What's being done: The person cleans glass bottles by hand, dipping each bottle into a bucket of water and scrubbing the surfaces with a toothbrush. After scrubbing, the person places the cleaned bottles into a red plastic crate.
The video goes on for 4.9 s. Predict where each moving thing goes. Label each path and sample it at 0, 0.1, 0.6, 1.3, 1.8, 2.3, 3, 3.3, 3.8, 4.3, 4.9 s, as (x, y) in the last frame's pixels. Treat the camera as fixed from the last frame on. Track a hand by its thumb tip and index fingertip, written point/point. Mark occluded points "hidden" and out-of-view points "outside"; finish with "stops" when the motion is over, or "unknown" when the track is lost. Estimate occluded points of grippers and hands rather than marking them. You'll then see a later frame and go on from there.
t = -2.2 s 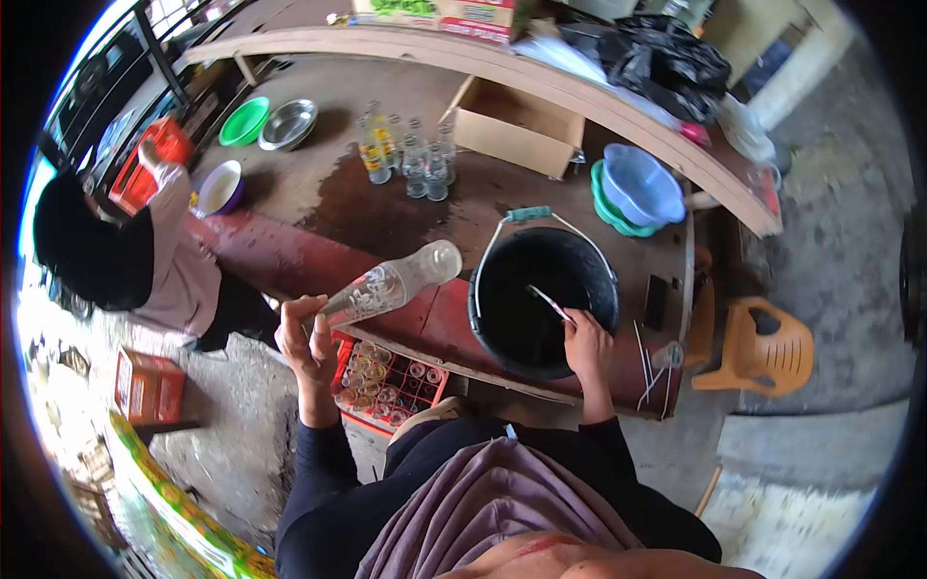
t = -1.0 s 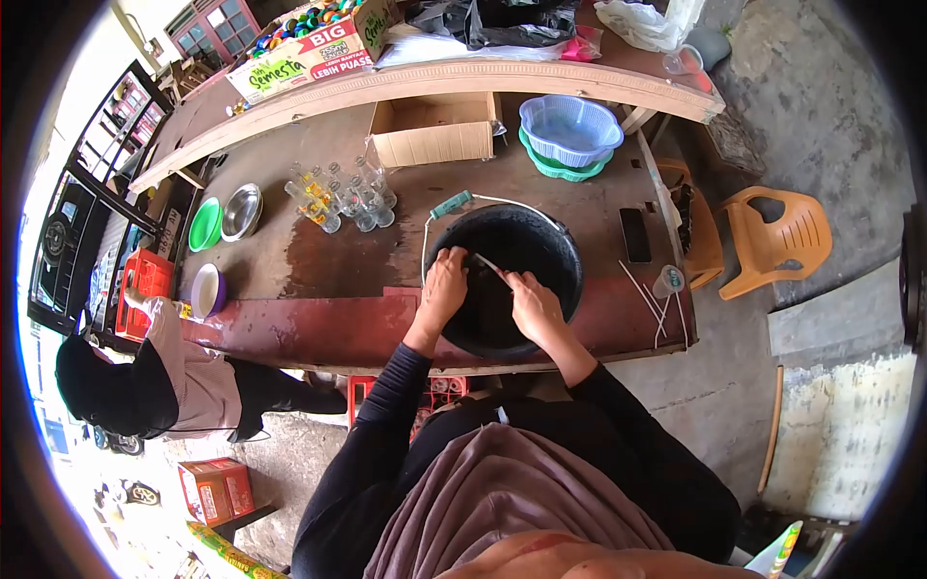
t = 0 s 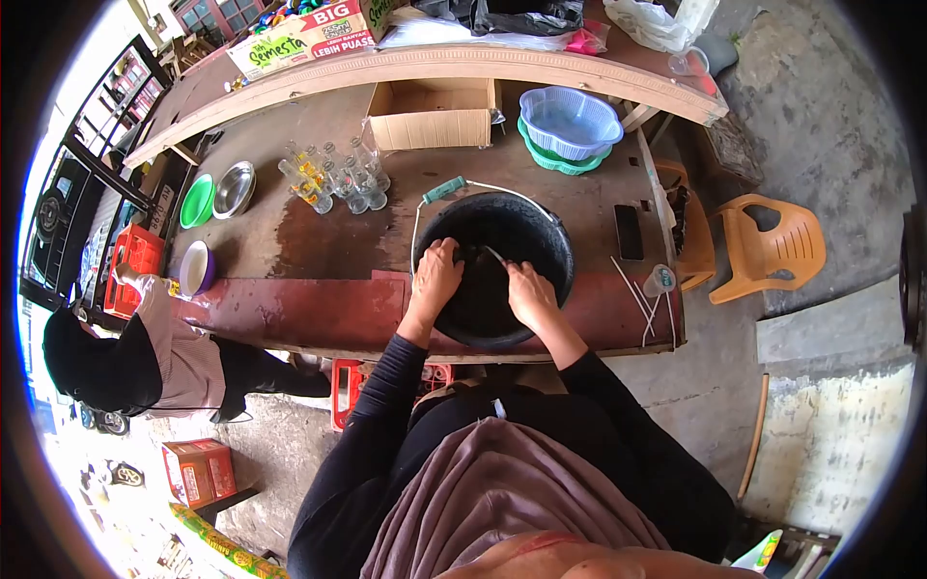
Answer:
clear glass bottle with white print: (466, 256) (466, 255) (469, 254) (473, 261) (470, 260) (472, 260) (468, 260) (473, 259) (463, 245) (470, 236) (436, 241)
left hand: (464, 254)/(452, 244) (465, 255)/(453, 243) (467, 256)/(454, 245) (470, 263)/(456, 245) (473, 265)/(458, 252) (480, 261)/(463, 252) (471, 265)/(459, 252) (477, 257)/(461, 248) (469, 214)/(458, 200) (456, 193)/(447, 185) (426, 221)/(406, 222)

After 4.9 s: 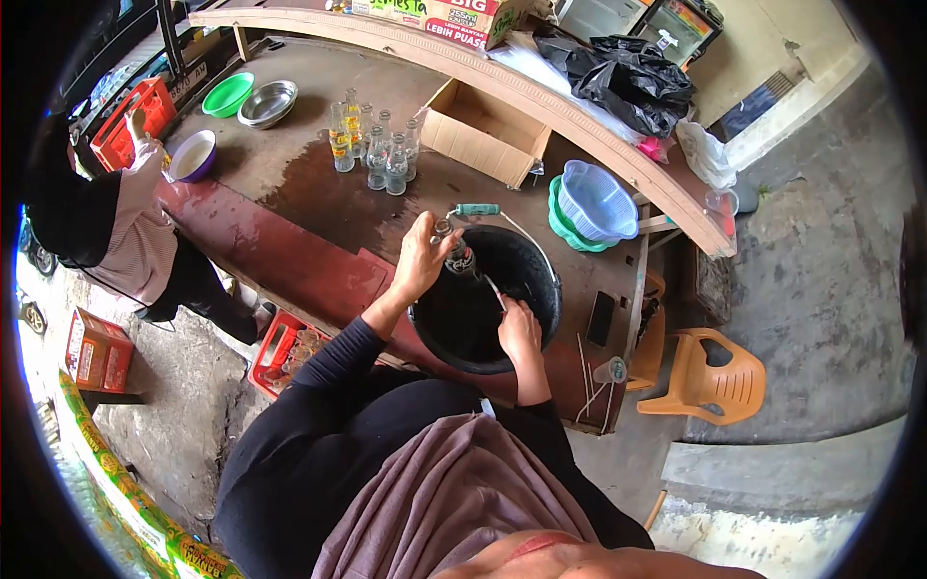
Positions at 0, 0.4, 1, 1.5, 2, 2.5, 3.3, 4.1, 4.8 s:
clear glass bottle with white print: (455, 252) (461, 279) (469, 297) (455, 280) (454, 286) (465, 279) (507, 278) (459, 293) (461, 276)
pink and white toothbrush: (498, 295) (496, 279) (485, 289) (499, 289) (511, 295) (498, 305) (519, 273) (510, 289) (518, 278)
left hand: (455, 229)/(436, 221) (462, 288)/(469, 268) (445, 329)/(465, 319) (455, 286)/(447, 266) (449, 277)/(440, 268) (469, 257)/(453, 243) (514, 235)/(508, 214) (467, 306)/(445, 285) (456, 282)/(445, 257)
right hand: (504, 309)/(503, 291) (508, 300)/(504, 281) (502, 306)/(495, 290) (510, 308)/(508, 293) (522, 304)/(516, 289) (509, 309)/(501, 300) (493, 294)/(511, 271) (522, 297)/(519, 294) (527, 291)/(523, 276)

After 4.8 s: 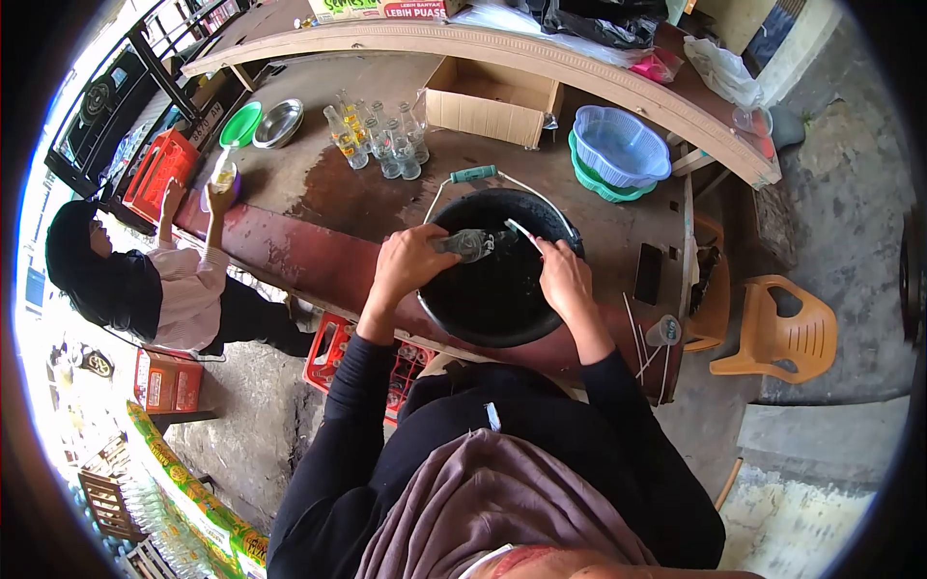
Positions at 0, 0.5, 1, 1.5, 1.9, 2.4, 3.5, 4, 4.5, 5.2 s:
clear glass bottle with white print: (461, 246) (453, 248) (463, 243) (479, 241) (478, 249) (464, 250) (434, 253) (449, 250) (458, 267) (453, 261)
pink and white toothbrush: (532, 239) (514, 244) (512, 262) (521, 243) (525, 253) (516, 263) (522, 257) (481, 277) (537, 249) (508, 266)
left hand: (455, 253)/(442, 229) (445, 260)/(435, 231) (464, 252)/(451, 219) (490, 261)/(476, 216) (488, 268)/(480, 227) (474, 261)/(454, 221) (420, 264)/(389, 250) (405, 268)/(392, 266) (451, 296)/(421, 275) (425, 275)/(400, 264)
right hand: (544, 252)/(538, 236) (532, 259)/(523, 244) (529, 269)/(520, 260) (543, 259)/(534, 242) (542, 271)/(536, 255) (533, 279)/(526, 260) (536, 285)/(536, 258) (513, 306)/(501, 279) (552, 276)/(547, 250) (533, 299)/(527, 267)

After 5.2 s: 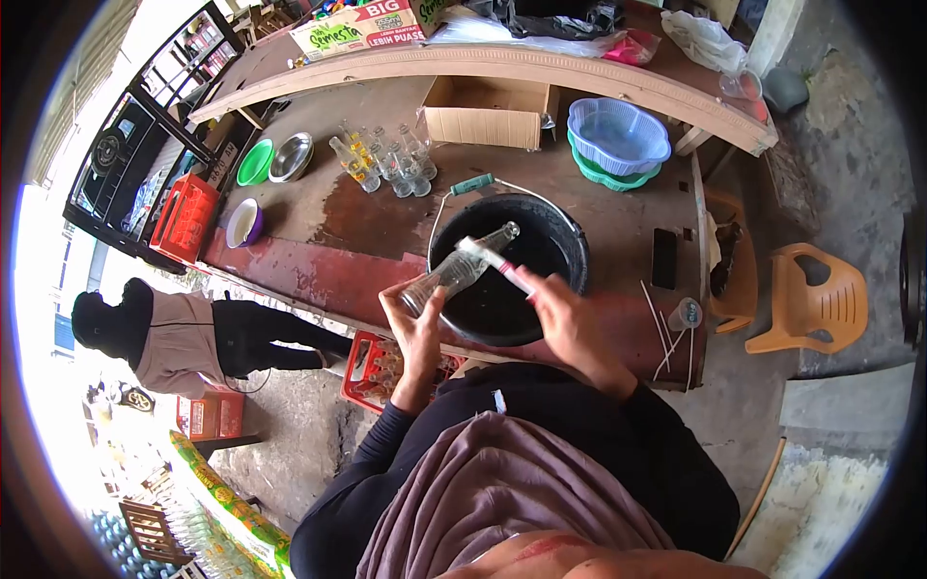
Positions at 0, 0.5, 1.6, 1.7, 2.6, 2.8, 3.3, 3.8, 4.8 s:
clear glass bottle with white print: (458, 269) (466, 272) (468, 265) (466, 264) (470, 274) (474, 277) (512, 269) (504, 256) (390, 200)
pink and white toothbrush: (505, 268) (530, 255) (539, 250) (509, 266) (541, 241) (534, 237) (566, 184) (504, 190) (521, 263)
left hand: (433, 285)/(409, 277) (421, 292)/(435, 288) (451, 317)/(449, 299) (450, 314)/(446, 296) (421, 297)/(425, 292) (428, 295)/(431, 294) (462, 284)/(467, 283) (516, 285)/(494, 236) (399, 192)/(375, 187)
right hand: (534, 296)/(523, 267) (552, 281)/(545, 253) (559, 271)/(549, 247) (542, 289)/(527, 261) (560, 265)/(551, 238) (557, 262)/(548, 237) (559, 215)/(550, 211) (490, 241)/(499, 222) (529, 282)/(534, 275)

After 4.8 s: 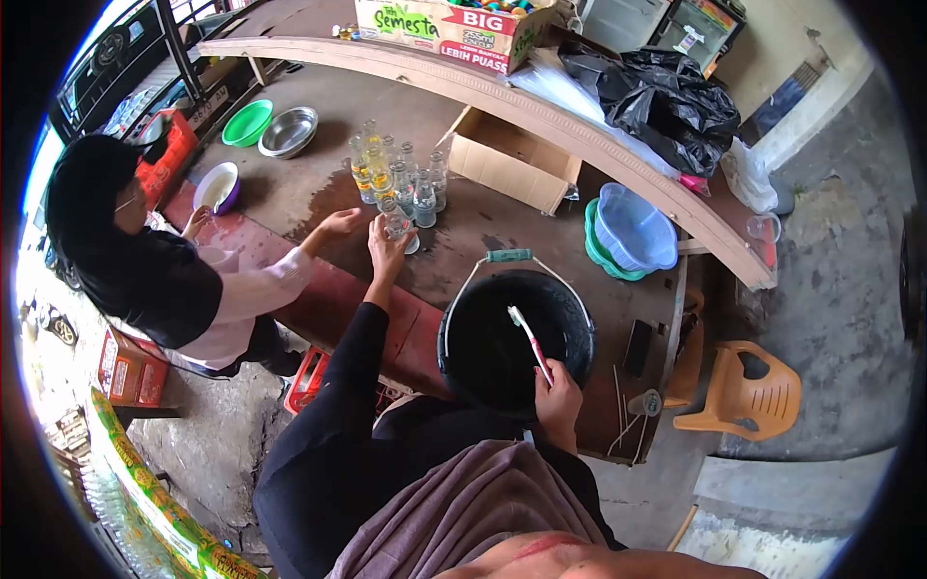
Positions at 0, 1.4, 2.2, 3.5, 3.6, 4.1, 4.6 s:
clear glass bottle with white print: hidden hidden hidden (376, 442) (368, 442) (341, 367) (482, 341)
left hand: (414, 224)/(387, 209) (393, 291)/(382, 273) (343, 398)/(343, 391) (378, 438)/(371, 436) (373, 441)/(368, 441) (297, 379)/(296, 371) (458, 323)/(457, 312)

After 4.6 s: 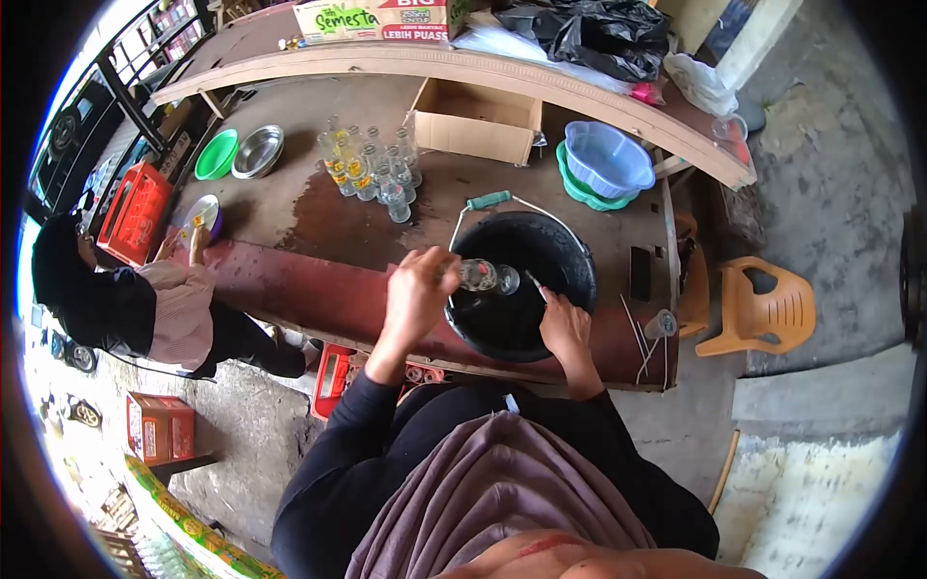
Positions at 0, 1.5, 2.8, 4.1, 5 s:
pink and white toothbrush: (542, 289) (525, 282) (514, 283) (531, 286) (529, 285)
left hand: (452, 264)/(450, 255) (484, 277)/(479, 261) (483, 273)/(482, 265) (492, 281)/(487, 264) (488, 282)/(483, 266)
right hand: (553, 303)/(547, 287) (540, 304)/(532, 281) (528, 297)/(521, 279) (546, 301)/(537, 288) (544, 305)/(536, 289)

